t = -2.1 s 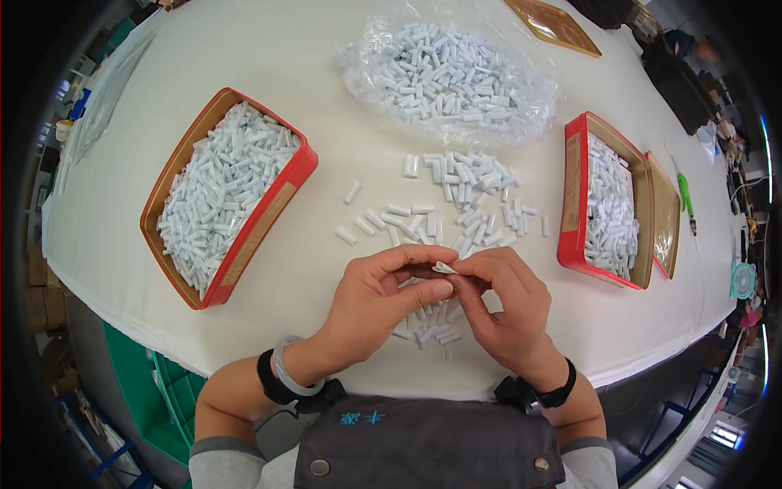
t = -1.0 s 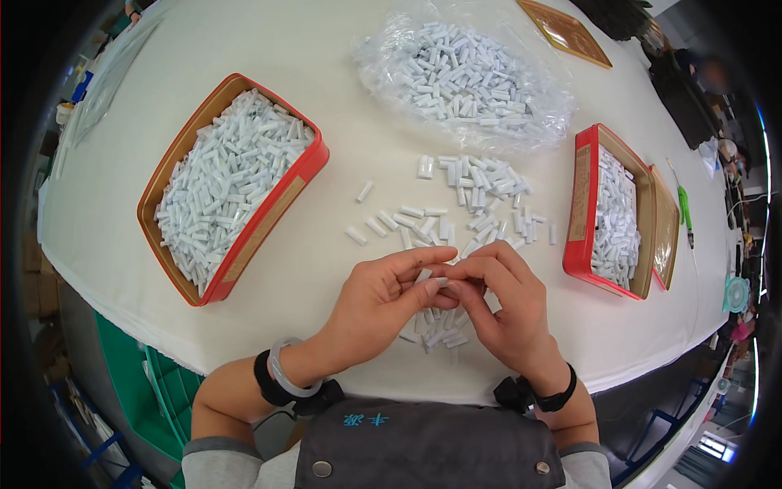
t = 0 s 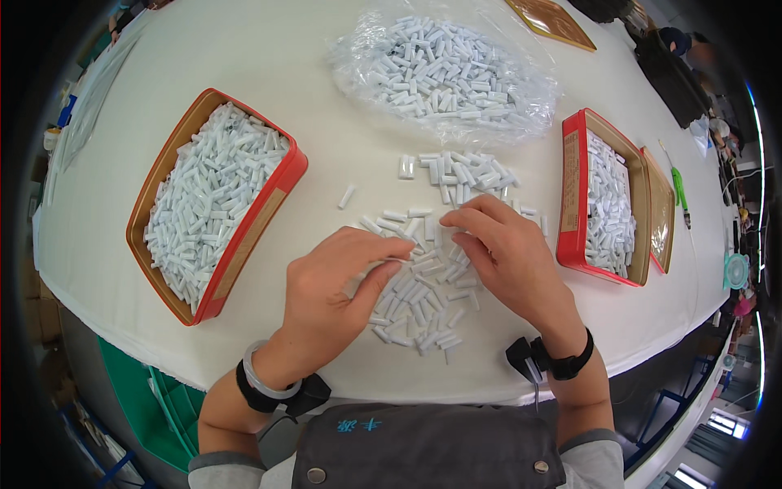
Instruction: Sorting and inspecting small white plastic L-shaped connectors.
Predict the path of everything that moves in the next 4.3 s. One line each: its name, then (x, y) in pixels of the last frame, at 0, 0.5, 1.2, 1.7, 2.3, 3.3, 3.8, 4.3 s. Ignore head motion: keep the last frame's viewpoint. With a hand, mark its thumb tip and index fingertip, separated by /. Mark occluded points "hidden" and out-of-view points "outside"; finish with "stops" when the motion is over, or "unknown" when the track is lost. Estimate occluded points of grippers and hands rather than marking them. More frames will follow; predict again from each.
handful of white plastic connectors: (380, 252) (342, 217) (375, 254) (368, 239) (387, 229) (401, 241) (382, 260) (413, 278)
white plastic connector: hidden hidden hidden hidden hidden (485, 242) (469, 246) (432, 275)
left hand: (389, 265)/(406, 241) (356, 216)/(367, 203) (376, 238)/(393, 226) (383, 228)/(399, 227) (409, 227)/(421, 225) (402, 241)/(417, 234) (388, 246)/(402, 241) (413, 281)/(425, 268)
right hand: (463, 237)/(454, 224) (438, 230)/(429, 222) (450, 285)/(447, 270) (466, 310)/(466, 303) (481, 268)/(479, 255) (489, 248)/(483, 235) (478, 254)/(470, 241) (444, 285)/(439, 267)

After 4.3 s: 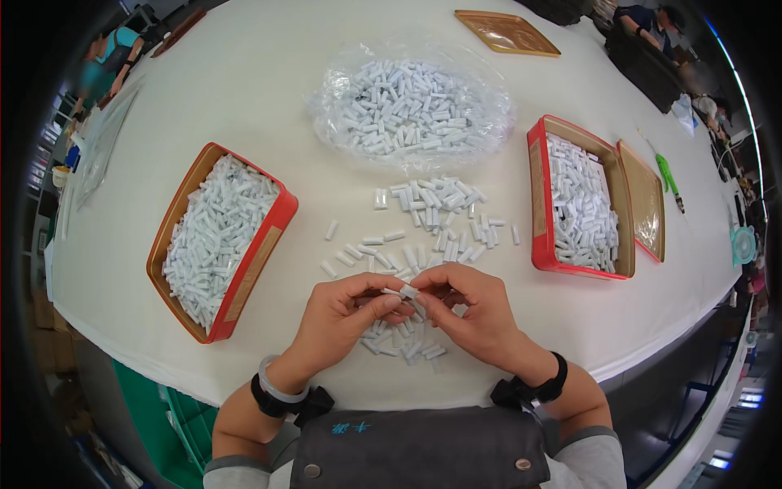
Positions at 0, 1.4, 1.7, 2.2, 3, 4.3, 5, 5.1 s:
handful of white plastic connectors: (393, 295) (365, 269) (378, 271) (379, 260) (385, 265) (568, 203) hidden hidden
loose pile of white connectors: (425, 244) (414, 274) (419, 281) (422, 269) (426, 257) (418, 235) stops
left hand: (392, 297)/(404, 285) (352, 244)/(384, 251) (365, 250)/(394, 251) (364, 241)/(394, 236) (374, 247)/(401, 245) (588, 185)/(591, 199) (653, 210)/(624, 192) (635, 216)/(612, 197)
right hand: (422, 299)/(416, 283) (388, 209)/(380, 186) (397, 214)/(378, 187) (426, 243)/(417, 199) (457, 250)/(446, 204) (677, 236)/(675, 222) (658, 234)/(653, 222) (654, 232)/(648, 222)

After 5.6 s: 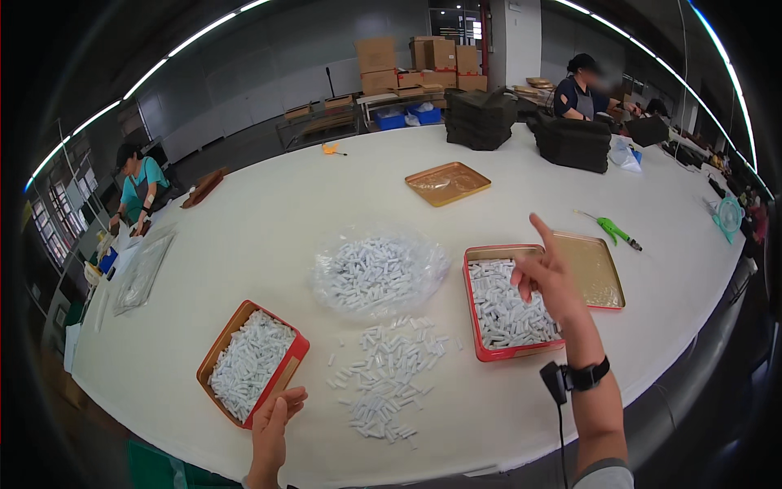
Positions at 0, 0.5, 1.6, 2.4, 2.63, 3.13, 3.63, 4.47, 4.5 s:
left hand: (287, 401)/(306, 393) (301, 441)/(304, 432) (308, 441)/(309, 435) (326, 370)/(330, 356) (323, 360)/(328, 346) (379, 397)/(382, 363) (362, 395)/(368, 371) (351, 367)/(375, 364) (351, 366)/(375, 363)
right hand: (518, 253)/(530, 218) (509, 170)/(515, 142) (466, 297)/(454, 273) (449, 356)/(439, 343) (439, 364)/(430, 331) (415, 403)/(404, 374) (409, 341)/(396, 332) (397, 344)/(392, 338) (395, 345)/(390, 339)

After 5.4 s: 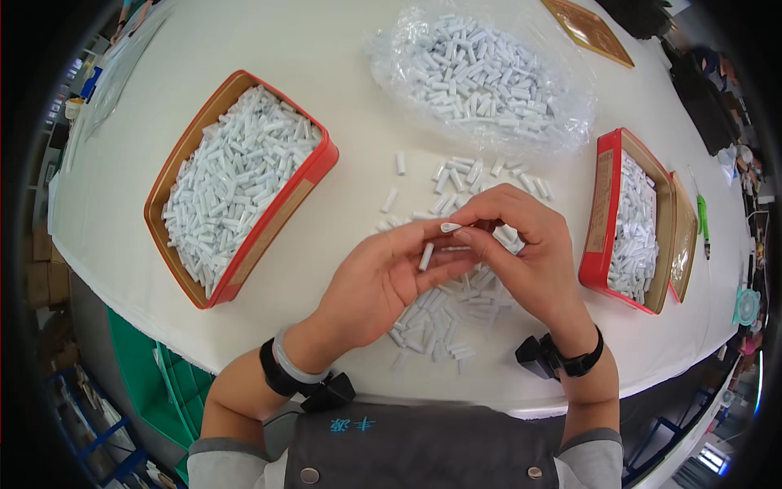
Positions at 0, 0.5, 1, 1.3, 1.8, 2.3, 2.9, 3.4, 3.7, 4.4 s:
handful of white plastic connectors: (426, 256) (334, 280) (382, 284) (406, 254) (409, 261) (407, 259) (403, 256) (398, 259) stops
white plastic connector: hidden hidden hidden hidden (451, 241) (437, 245) (422, 250) (415, 256) stops
left hand: (415, 226)/(459, 221) (324, 245)/(358, 251) (366, 239)/(409, 249) (393, 214)/(432, 224) (399, 225)/(442, 224) unknown
right hand: (464, 232)/(459, 214) (409, 375)/(402, 365) (447, 265)/(446, 246) (495, 203)/(498, 182) (464, 237)/(468, 219) (479, 203)/(474, 174) (457, 185)/(464, 180) (436, 200)/(411, 166) (538, 189)/(528, 156) (534, 202)/(530, 189)

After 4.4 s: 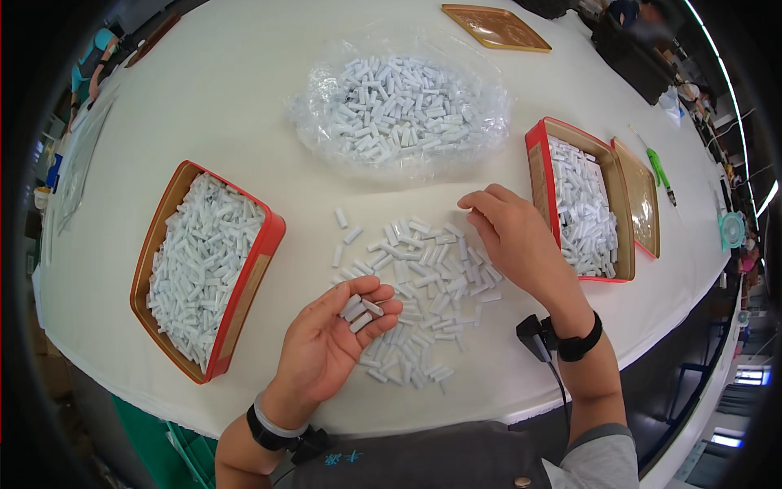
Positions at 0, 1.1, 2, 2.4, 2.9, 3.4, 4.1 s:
handful of white plastic connectors: (359, 312) (385, 304) (377, 312) stops
white plastic connector: (373, 307) (400, 300) hidden hidden hidden hidden hidden
left hand: (337, 286)/(371, 282) (362, 281)/(400, 272) (360, 286)/(395, 282) (346, 283)/(389, 275) (347, 285)/(386, 281) (351, 285)/(388, 283) (353, 287)/(388, 285)
right hand: (471, 222)/(465, 211) (433, 256)/(433, 242) (417, 203)/(421, 199) (406, 238)/(408, 227) (410, 234)/(406, 218) (416, 232)/(417, 222) (418, 245)/(417, 228)

